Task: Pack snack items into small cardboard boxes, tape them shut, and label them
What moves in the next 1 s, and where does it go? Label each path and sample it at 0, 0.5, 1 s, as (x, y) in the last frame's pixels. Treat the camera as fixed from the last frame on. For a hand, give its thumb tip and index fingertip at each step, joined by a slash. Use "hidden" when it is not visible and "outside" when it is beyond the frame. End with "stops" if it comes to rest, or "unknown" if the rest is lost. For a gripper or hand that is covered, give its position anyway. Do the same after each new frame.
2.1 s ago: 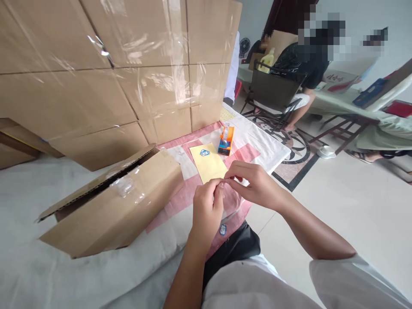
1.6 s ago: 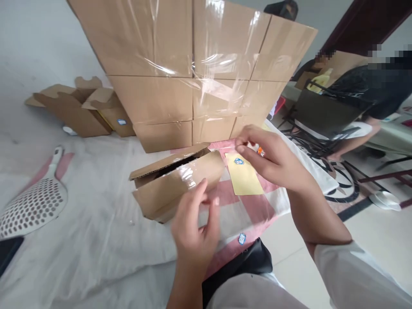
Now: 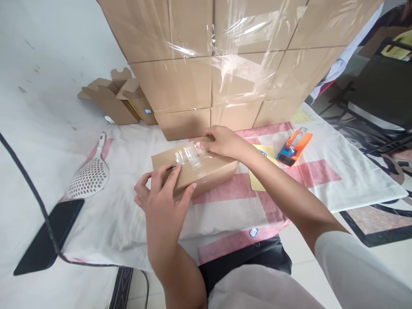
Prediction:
strip of clear tape: (198, 153) (206, 157) (206, 157)
right hand: (199, 144)/(208, 145) (222, 170)/(215, 132) (215, 180)/(209, 162)

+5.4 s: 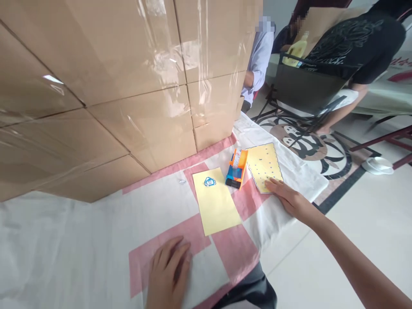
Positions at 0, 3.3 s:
left hand: (183, 255)/(187, 244) outside

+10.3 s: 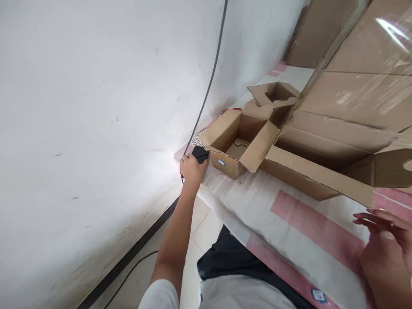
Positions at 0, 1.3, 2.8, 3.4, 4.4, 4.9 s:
small cardboard box with notched flaps: (325, 163) (325, 163) (325, 163) (329, 173) (374, 206) (388, 219)
left hand: (206, 161)/(194, 158) (205, 134)/(203, 131) unknown
right hand: (370, 224)/(382, 224) (351, 223)/(359, 210) outside (411, 246)/(397, 242) outside outside

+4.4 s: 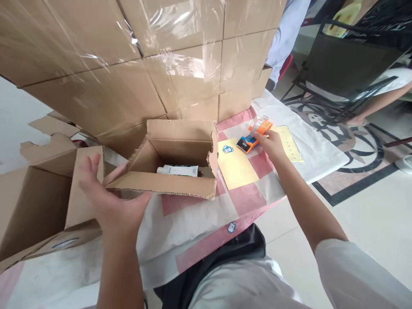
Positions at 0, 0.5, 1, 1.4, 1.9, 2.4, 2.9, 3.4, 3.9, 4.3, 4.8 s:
small cardboard box with notched flaps: (171, 165) (179, 167) (182, 170) (179, 172) (176, 175) (176, 175) (176, 175) (176, 175) (176, 175) (176, 175) (158, 175)
orange and blue tape dispenser: (254, 136) (258, 135) (258, 135) (255, 135) (259, 135) (254, 144) (251, 148) (233, 165) (256, 142) (237, 133) (231, 131)
strip of clear tape: hidden hidden hidden hidden hidden hidden hidden (247, 179) (246, 196) (213, 205) (185, 208)
left hand: (151, 181)/(91, 155) (156, 174)/(133, 155) (157, 175)/(146, 148) (174, 198)/(166, 169) (192, 190)/(190, 172) (247, 174)/(244, 181) (242, 177)/(243, 185) (251, 178)/(254, 184) (243, 197)/(249, 201) (212, 205)/(216, 208) (184, 215)/(190, 207)
right hand: (256, 131)/(258, 134) (224, 163)/(204, 160) (219, 165)/(201, 153) (259, 133)/(260, 133) (263, 134)/(262, 144) (256, 157)/(253, 160) (261, 132)/(258, 150) (235, 153)/(236, 174) (264, 123)/(258, 139) (238, 131)/(245, 126) (183, 179)/(163, 168)

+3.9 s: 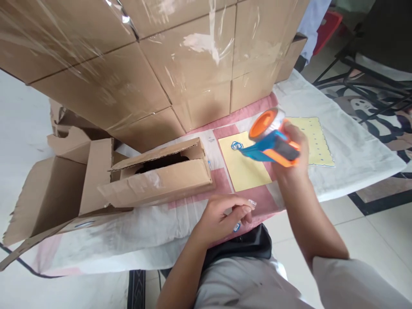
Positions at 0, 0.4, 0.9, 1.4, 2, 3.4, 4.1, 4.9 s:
small cardboard box with notched flaps: (160, 174) (160, 174) (160, 174) (147, 173) (151, 176) (151, 176) (162, 175) (160, 175)
orange and blue tape dispenser: (270, 140) (251, 126) (240, 126) stops
strip of clear tape: (251, 204) (214, 207) (182, 210) (162, 178) (151, 181) (152, 187) (167, 160) (172, 158)
left hand: (247, 205)/(254, 210) (212, 208)/(217, 211) (181, 216)/(186, 210) (166, 185)/(175, 187) (149, 192)/(163, 192) (157, 185)/(154, 177) (182, 189)/(171, 167) (182, 190)/(174, 172)
right hand: (283, 118)/(275, 136) (252, 124)/(260, 119) (179, 180)/(159, 168) (158, 183)/(164, 187) (158, 138)/(161, 143) (155, 183)/(155, 196) (169, 156)/(168, 158) (167, 146)/(179, 152)

